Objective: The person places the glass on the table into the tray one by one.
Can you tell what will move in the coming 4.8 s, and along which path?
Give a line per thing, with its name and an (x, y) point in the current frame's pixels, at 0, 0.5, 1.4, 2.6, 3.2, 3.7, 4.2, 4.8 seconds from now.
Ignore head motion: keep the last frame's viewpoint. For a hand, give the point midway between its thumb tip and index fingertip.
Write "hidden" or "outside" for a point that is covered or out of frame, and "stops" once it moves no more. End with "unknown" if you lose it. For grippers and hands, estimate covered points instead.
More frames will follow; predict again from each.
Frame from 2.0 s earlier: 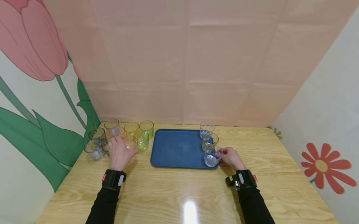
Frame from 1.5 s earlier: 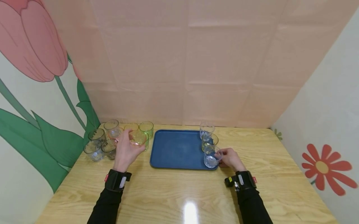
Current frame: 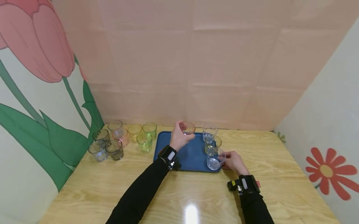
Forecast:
purple-pink glass: (187, 131) (192, 130) (196, 133) stops
left hand: (199, 128) (203, 128) (206, 131) (205, 131) (204, 131) (204, 132) (204, 132) (194, 133)

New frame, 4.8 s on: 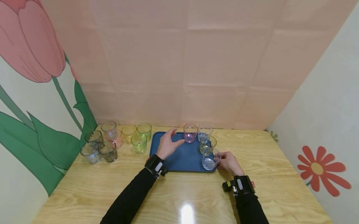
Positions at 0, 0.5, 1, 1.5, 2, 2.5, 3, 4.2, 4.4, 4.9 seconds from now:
green glass: (139, 144) (139, 144) (139, 144) (139, 144) (139, 143) (139, 142) (140, 141) (162, 141) (167, 141) (178, 142)
left hand: (189, 134) (172, 135) (151, 130) (149, 138) (149, 140) (149, 140) (149, 139) (175, 137) (181, 137) (191, 141)

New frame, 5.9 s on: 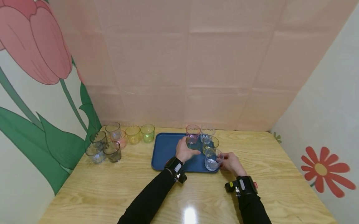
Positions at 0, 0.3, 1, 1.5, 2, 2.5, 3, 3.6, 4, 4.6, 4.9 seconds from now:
left hand: (204, 144) (203, 144) (204, 143) (204, 143) (200, 145) (190, 143) (173, 135) (157, 131) (158, 129) (158, 126) (159, 126)

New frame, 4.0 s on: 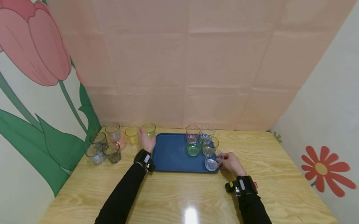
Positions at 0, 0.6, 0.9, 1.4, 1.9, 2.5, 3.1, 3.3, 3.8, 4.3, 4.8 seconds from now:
green glass: (149, 132) (150, 130) (150, 129) (152, 128) (154, 129) (158, 134) (163, 141) (165, 142) (173, 145) (183, 148) (188, 153)
left hand: (158, 130) (158, 127) (159, 126) (161, 125) (163, 126) (171, 129) (176, 137) (177, 139) (185, 142) (195, 147) (200, 151)

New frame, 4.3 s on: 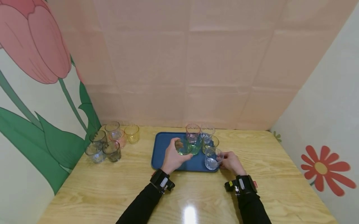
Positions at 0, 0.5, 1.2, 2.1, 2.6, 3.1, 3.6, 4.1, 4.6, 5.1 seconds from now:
green glass: (183, 147) (188, 152) (193, 155) (196, 156) stops
left hand: (195, 146) (200, 150) (203, 154) (206, 155) (207, 154) (202, 155) (182, 149) (157, 138) (138, 136) (127, 139)

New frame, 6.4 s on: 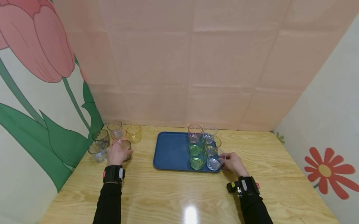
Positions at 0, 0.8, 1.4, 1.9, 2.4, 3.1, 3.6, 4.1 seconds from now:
dark smoky glass: (123, 150) (142, 143) (160, 139) (171, 137) (177, 136) (179, 137) (180, 136) (180, 134)
left hand: (136, 146) (155, 138) (173, 134) (184, 134) (189, 133) stops

